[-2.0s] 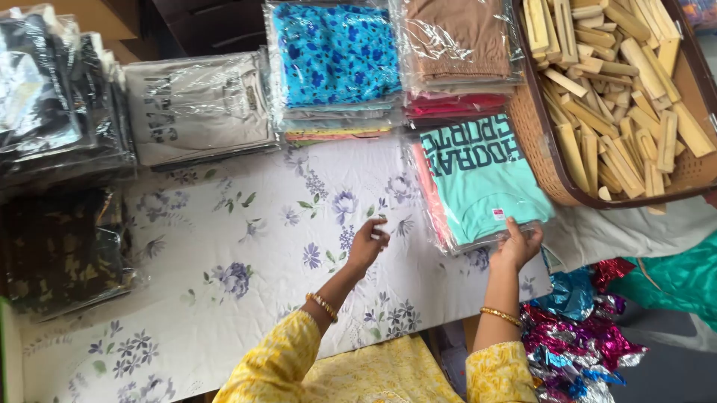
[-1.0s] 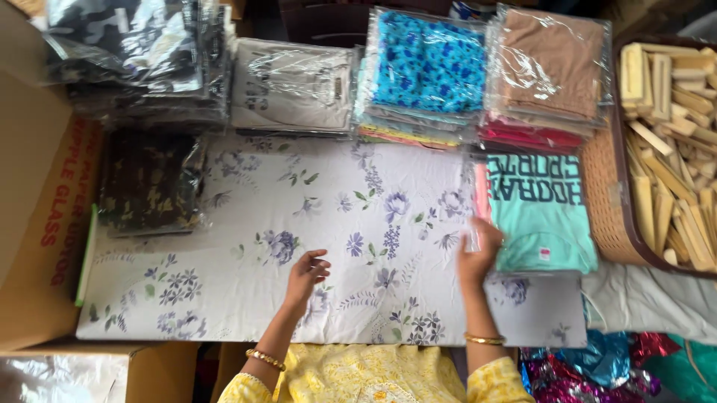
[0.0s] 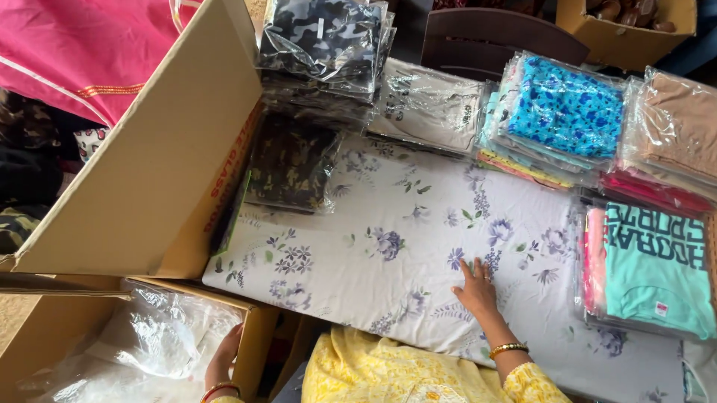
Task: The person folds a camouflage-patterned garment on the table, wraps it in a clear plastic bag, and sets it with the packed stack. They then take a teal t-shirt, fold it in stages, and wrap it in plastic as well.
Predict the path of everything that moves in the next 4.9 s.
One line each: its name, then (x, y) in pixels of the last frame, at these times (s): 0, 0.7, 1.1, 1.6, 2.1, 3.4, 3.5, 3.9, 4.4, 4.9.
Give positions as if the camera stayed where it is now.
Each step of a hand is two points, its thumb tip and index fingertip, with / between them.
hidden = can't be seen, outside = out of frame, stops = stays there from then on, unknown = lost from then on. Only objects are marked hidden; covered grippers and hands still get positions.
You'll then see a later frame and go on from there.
brown camouflage pants: (25, 118) (25, 118) (25, 118) outside outside hidden hidden (352, 181) (568, 190) (418, 214)
left hand: (244, 327)/(243, 322) outside (21, 168)/(16, 145) (57, 142)/(65, 130) (12, 125)/(1, 128) unknown
right hand: (452, 289)/(462, 259) (440, 282)/(451, 254) (388, 289)/(387, 263) (387, 291)/(386, 268) (388, 289)/(388, 270) (382, 268)/(383, 267) (381, 267)/(381, 264) (429, 258)/(434, 241) (612, 236)/(607, 232) (498, 275)/(524, 253)

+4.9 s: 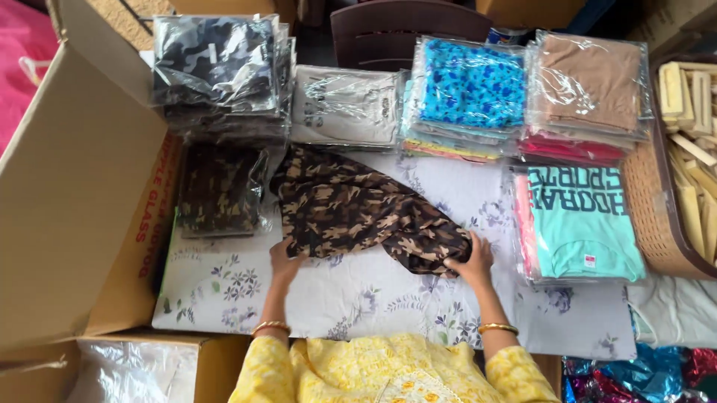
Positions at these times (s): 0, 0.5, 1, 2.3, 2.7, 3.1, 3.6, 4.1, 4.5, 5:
brown camouflage pants: (364, 213) (379, 221) (368, 194) (371, 235) (357, 252) (359, 257) (364, 256) (353, 255) (307, 259) (315, 259)
left hand: (305, 252)/(289, 237) (270, 223)/(260, 211) (196, 184)/(191, 179) (286, 236)/(268, 236) (259, 248)/(255, 242) (255, 291)/(252, 289) (279, 297)/(263, 303) (251, 284)/(251, 282) (180, 294)/(179, 291) (188, 302)/(188, 301)
right hand: (450, 257)/(470, 231) (512, 221)/(516, 209) (561, 163)/(556, 157) (419, 278)/(416, 264) (424, 286)/(420, 275) (439, 257)/(438, 252) (472, 229)/(480, 209) (444, 226)/(431, 206) (457, 235)/(449, 228) (440, 251)/(436, 242)

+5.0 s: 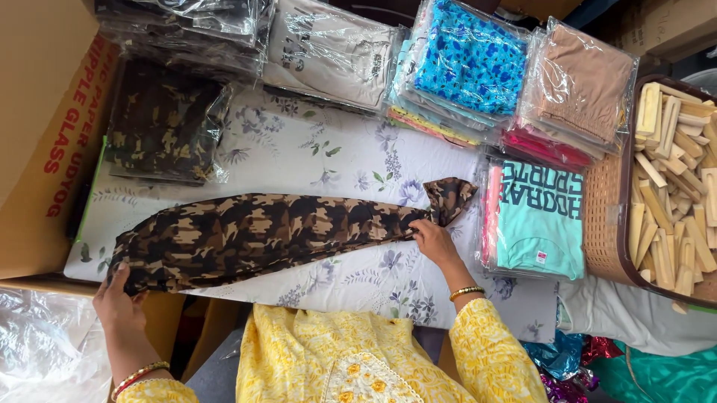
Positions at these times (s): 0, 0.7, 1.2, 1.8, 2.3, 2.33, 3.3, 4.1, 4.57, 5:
brown camouflage pants: (286, 232) (277, 218) (262, 173) (287, 229) (269, 214) (269, 214) (264, 228) (304, 225) (305, 226) (309, 222)
left hand: (123, 265)/(122, 263) (78, 195)/(92, 179) (53, 171)/(57, 146) (106, 277)/(84, 278) (115, 246)/(67, 242) (108, 244)/(60, 241) (282, 217)/(292, 214) (333, 237)/(329, 221) (361, 253)/(358, 221) (341, 237)/(341, 227)
right hand: (414, 234)/(412, 224) (424, 219)/(425, 215) (492, 182)/(495, 177) (433, 235)/(433, 225) (465, 189)/(479, 181) (468, 183)/(483, 174) (352, 232)/(350, 214) (422, 212)/(432, 204) (374, 228)/(379, 210) (351, 240)/(358, 227)

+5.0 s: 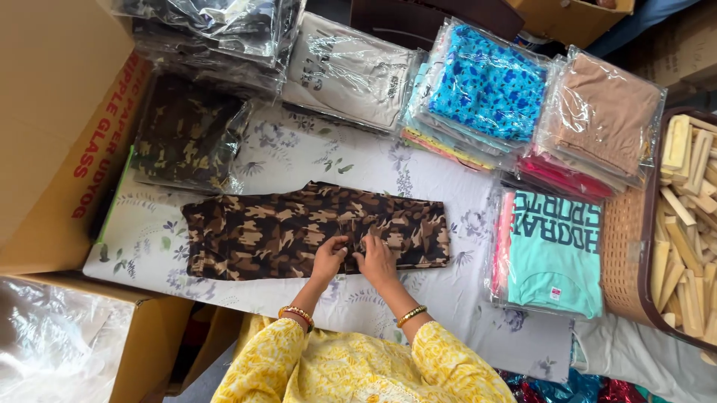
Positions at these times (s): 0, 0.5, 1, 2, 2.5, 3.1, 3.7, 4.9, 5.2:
brown camouflage pants: (316, 232) (309, 230) (320, 233) (331, 223) (327, 229) (367, 227) (346, 224) (336, 221) (340, 222)
left hand: (346, 250)/(348, 239) (339, 243)/(334, 228) (311, 189)/(310, 180) (333, 243)/(331, 209) (330, 251)/(326, 216) (345, 254)/(344, 227) (280, 243)/(266, 217) (296, 235)/(288, 216) (315, 242)/(310, 223)
right hand: (356, 254)/(364, 241) (360, 240)/(358, 230) (428, 226)/(434, 229) (382, 234)/(390, 208) (424, 216)/(444, 194) (466, 221)/(477, 216) (333, 244)/(345, 222) (380, 231)/(390, 215) (423, 235)/(449, 219)

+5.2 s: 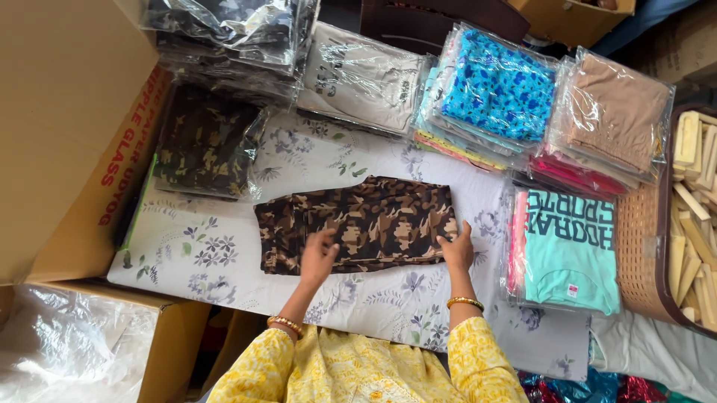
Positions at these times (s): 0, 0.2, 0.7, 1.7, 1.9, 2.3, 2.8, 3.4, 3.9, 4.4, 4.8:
brown camouflage pants: (356, 226) (351, 230) (313, 235) (319, 231) (355, 177) (345, 219) (345, 212) (336, 221) (342, 221) (349, 218) (351, 219)
left hand: (333, 246)/(328, 228) (338, 244)/(339, 235) (299, 241)/(295, 229) (298, 219)/(295, 217) (353, 209)/(344, 188) (356, 290)/(358, 247) (356, 272)/(359, 238) (385, 214)/(388, 201) (374, 197)/(375, 186) (370, 202)/(373, 178) (373, 202)/(376, 177)
right hand: (438, 238)/(463, 222) (410, 238)/(420, 226) (345, 275)/(347, 241) (385, 273)/(386, 255) (392, 273)/(392, 258) (397, 272)/(396, 259) (366, 263)/(369, 238) (392, 198)/(387, 191) (379, 194)/(384, 179) (377, 205)/(370, 194) (375, 203)/(370, 189)

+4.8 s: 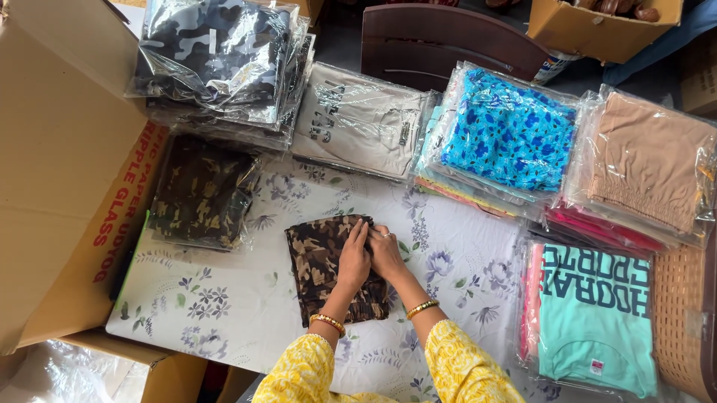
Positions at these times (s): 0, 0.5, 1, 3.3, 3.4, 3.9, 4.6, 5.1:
clear plastic bag: hidden hidden hidden hidden (82, 363) (266, 299) (331, 255) (405, 245)
left hand: (361, 251)/(365, 223) (393, 300)/(387, 272) (321, 338)/(317, 307) unknown
right hand: (366, 248)/(362, 233) (374, 248)/(371, 228) (346, 300)/(348, 270) (338, 332)/(336, 302) (337, 332)/(335, 301) (350, 313)/(347, 292) (393, 289)/(394, 285) (457, 289)/(458, 288)

